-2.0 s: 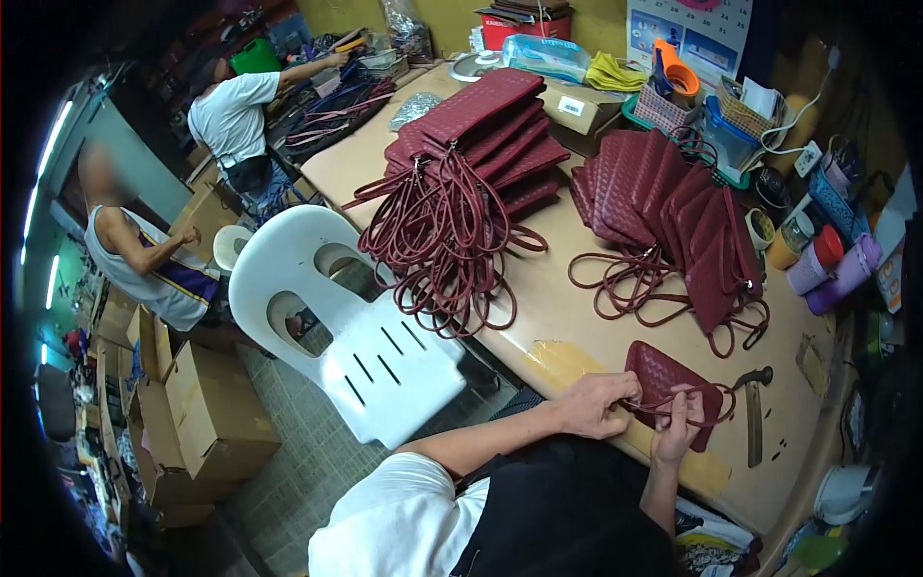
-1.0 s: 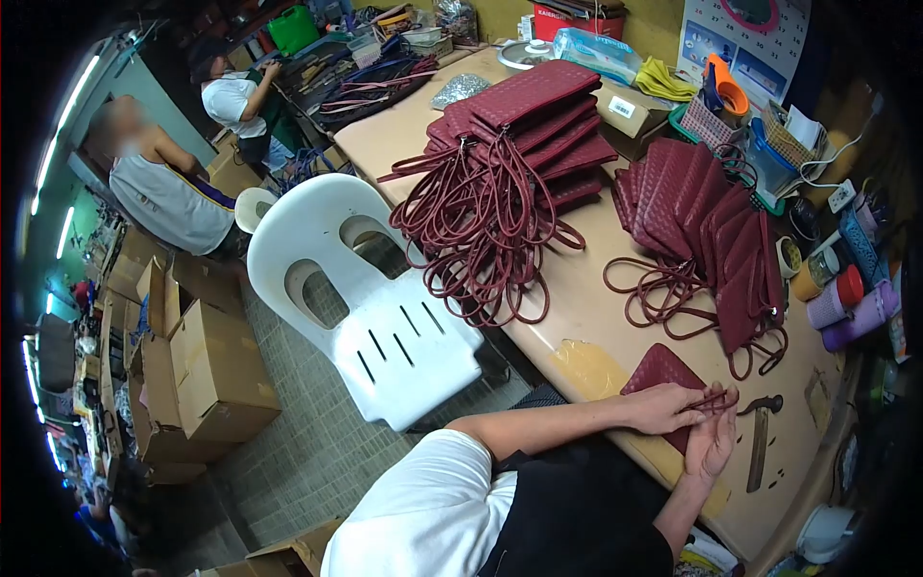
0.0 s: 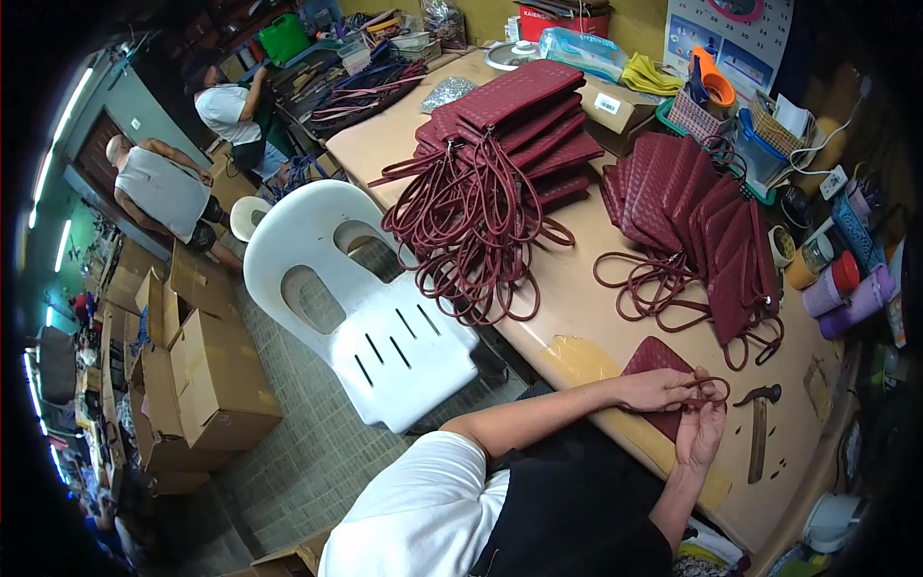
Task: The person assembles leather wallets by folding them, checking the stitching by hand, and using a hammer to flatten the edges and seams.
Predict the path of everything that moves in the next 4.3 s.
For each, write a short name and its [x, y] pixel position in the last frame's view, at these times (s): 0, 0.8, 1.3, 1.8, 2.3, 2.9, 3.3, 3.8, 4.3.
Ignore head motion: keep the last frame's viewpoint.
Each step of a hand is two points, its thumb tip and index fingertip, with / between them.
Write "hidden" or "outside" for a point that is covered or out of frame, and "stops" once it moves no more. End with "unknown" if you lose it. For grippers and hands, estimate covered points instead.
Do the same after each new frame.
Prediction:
burgundy woven leather wallet with wrist strap: [659, 384] [669, 388] [682, 399] [685, 398] [692, 405] [685, 397] [682, 397] [681, 397] [669, 409]
left hand: [700, 389]/[684, 405] [689, 355]/[678, 376] [685, 360]/[683, 373] [684, 370]/[679, 384] [676, 343]/[689, 358] [645, 416]/[657, 400] [652, 401]/[652, 397] [652, 410]/[679, 369] [648, 356]/[650, 324]
right hand: [707, 404]/[706, 386] [717, 398]/[700, 394] [685, 400]/[692, 389] [713, 394]/[694, 408] [704, 412]/[698, 407] [712, 433]/[720, 428] [718, 424]/[714, 425] [687, 412]/[714, 390] [711, 413]/[731, 400]

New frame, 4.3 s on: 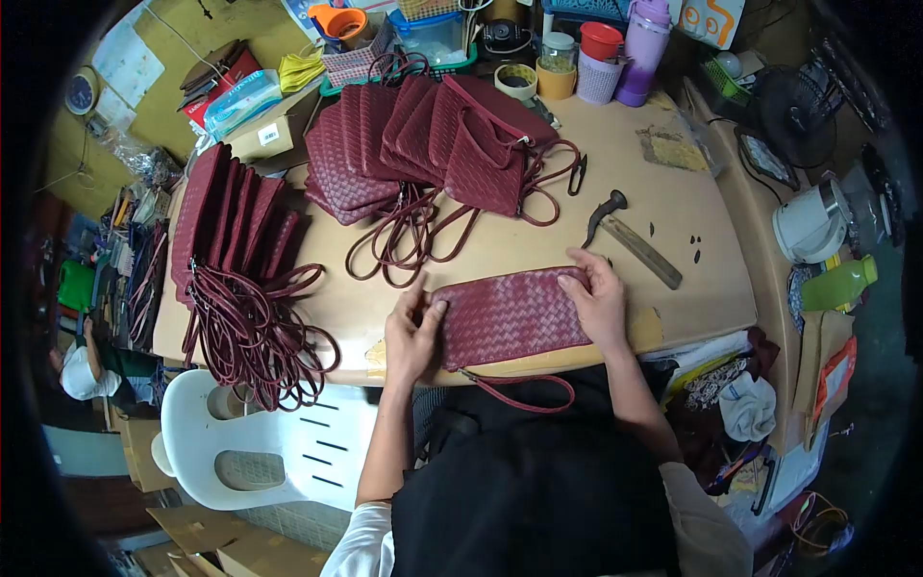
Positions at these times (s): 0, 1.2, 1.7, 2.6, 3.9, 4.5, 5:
burgundy woven leather wallet with wrist strap: [512, 317] [525, 307] [530, 305] [533, 310] [152, 235] [187, 218] [130, 186]
hammer with wooden handle: [633, 239] [527, 291] [491, 278] [627, 276] [632, 228] stops
left hand: [442, 300]/[424, 272] [509, 352]/[498, 331] [507, 354]/[495, 338] [504, 352]/[494, 334] [91, 277]/[73, 247] [205, 215]/[199, 199] [134, 231]/[127, 218]
right hand: [562, 280]/[569, 251] [512, 279]/[505, 276] [470, 278]/[482, 270] [612, 268]/[618, 257] [549, 260]/[556, 262] [542, 269]/[547, 266] [542, 270]/[549, 267]

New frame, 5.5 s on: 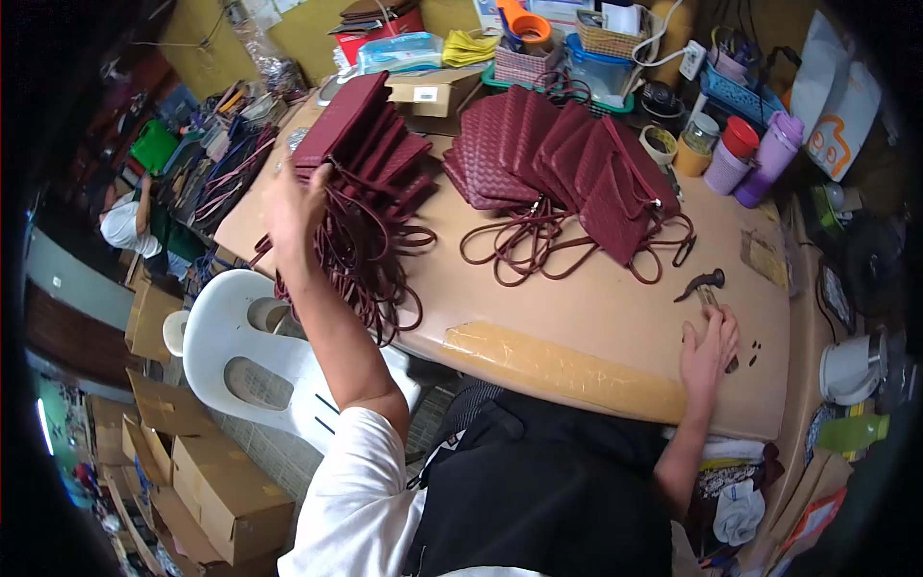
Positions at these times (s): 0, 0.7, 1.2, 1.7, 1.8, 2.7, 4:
burgundy woven leather wallet with wrist strap: [645, 166] [649, 166] [621, 399] [627, 309] [587, 331] [586, 342] [585, 346]
hammer with wooden handle: [712, 310] [712, 310] [712, 310] [712, 310] [712, 310] [712, 310] [680, 360]
left hand: [319, 161]/[290, 140] [644, 187]/[650, 180] [555, 352]/[598, 362] [504, 350]/[545, 321] [502, 352]/[502, 318] [542, 311]/[533, 289] [587, 414]/[620, 379]
right hand: [690, 328]/[700, 314] [703, 331]/[710, 318] [727, 360]/[658, 325] [660, 374]/[663, 349] [649, 367]/[655, 344] [688, 319]/[702, 319] [677, 350]/[685, 350]

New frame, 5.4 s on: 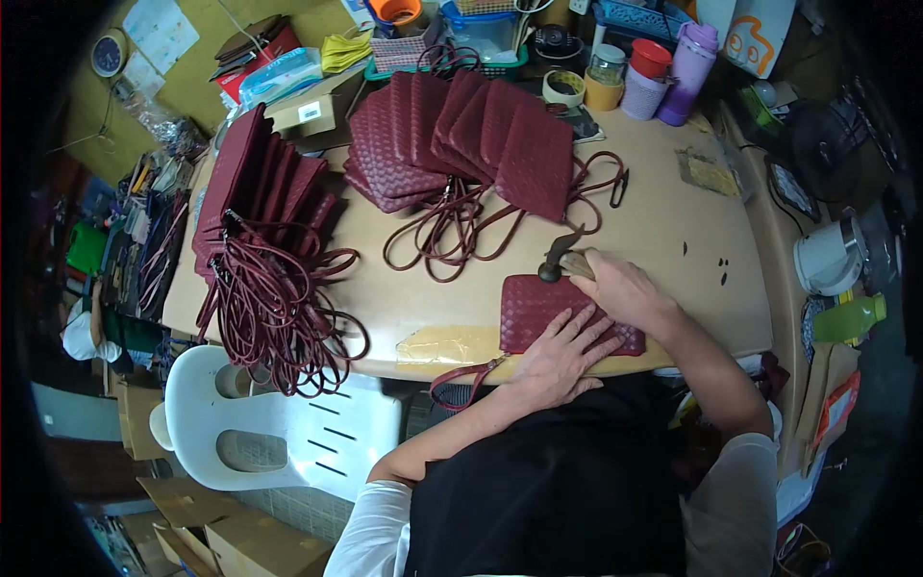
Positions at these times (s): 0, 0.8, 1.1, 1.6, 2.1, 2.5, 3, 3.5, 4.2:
burgundy woven leather wallet with wrist strap: [571, 316] [578, 317] [583, 319] [572, 326] [577, 321] [576, 326] [572, 328] [573, 328] [549, 321]
hammer with wooden handle: [591, 270] [674, 299] [668, 238] stops
left hand: [600, 382]/[621, 335] [602, 380]/[622, 335] [558, 317]/[547, 274] [515, 300]/[502, 293] [523, 306]/[520, 299] [516, 310]/[515, 307] [519, 308]/[518, 299] [517, 311]/[517, 301] [473, 297]/[478, 295]
right hand: [579, 271]/[597, 259] [674, 290]/[684, 279] [659, 238]/[672, 221] [530, 275]/[535, 274] [532, 275]/[533, 273] [527, 290]/[530, 282] [525, 294]/[530, 284] [521, 300]/[528, 288] [569, 283]/[584, 278]

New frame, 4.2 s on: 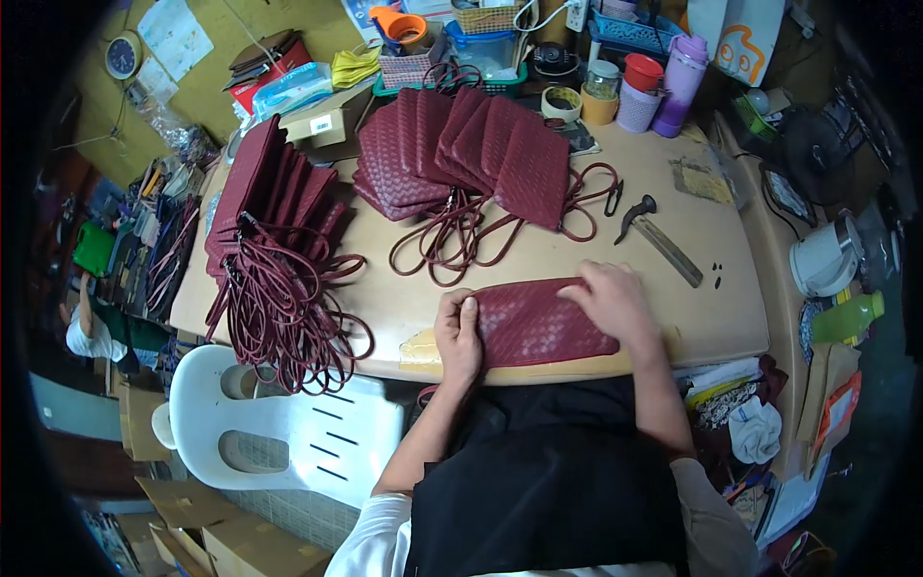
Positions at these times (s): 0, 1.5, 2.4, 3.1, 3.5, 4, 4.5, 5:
burgundy woven leather wallet with wrist strap: [545, 322] [554, 313] [544, 347] [541, 349] [536, 350] [538, 366] [560, 379] [561, 386]
left hand: [473, 299]/[478, 297] [503, 345]/[466, 297] [465, 329]/[474, 321] [473, 324]/[471, 320] [466, 320]/[468, 316] [516, 340]/[514, 331] [541, 360]/[528, 356] [552, 374]/[532, 373]
right hand: [564, 286]/[578, 281] [596, 321]/[623, 279] [624, 307]/[615, 308] [619, 312]/[614, 307] [608, 320]/[610, 310] [538, 337]/[539, 321] [548, 350]/[542, 351] [555, 371]/[554, 365]

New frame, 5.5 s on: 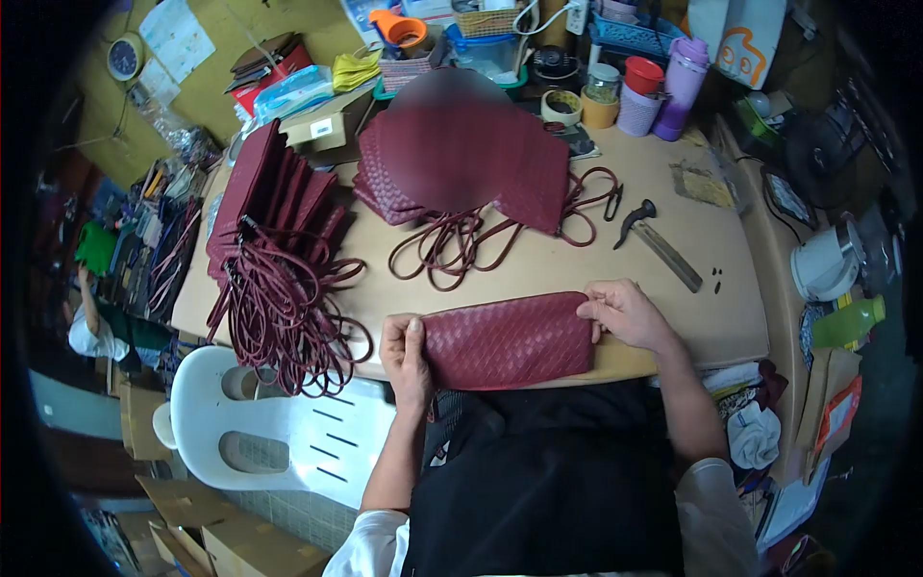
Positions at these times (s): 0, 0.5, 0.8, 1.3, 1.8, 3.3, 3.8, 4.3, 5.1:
burgundy woven leather wallet with wrist strap: [508, 342] [529, 316] [425, 317] [201, 165] [235, 185] [248, 171] stops
burgundy woven leather wallet with wrist strap: [535, 179] [535, 179] [535, 179] [535, 179] [535, 179] [542, 223] [531, 355] [537, 351] [536, 305]
left hand: [415, 320]/[421, 327] [472, 357]/[474, 373] [379, 334]/[394, 343] [203, 199]/[227, 201] [232, 208]/[242, 234] [489, 243]/[483, 244] [488, 342]/[483, 337] [475, 339]/[472, 323] [542, 369]/[544, 305]
right hand: [572, 320]/[574, 320] [603, 267]/[603, 283] [587, 289]/[588, 297] [584, 292]/[583, 298] [595, 289]/[594, 290] [642, 263]/[641, 242] [577, 328]/[576, 321] [604, 321]/[606, 305] [544, 356]/[552, 312]

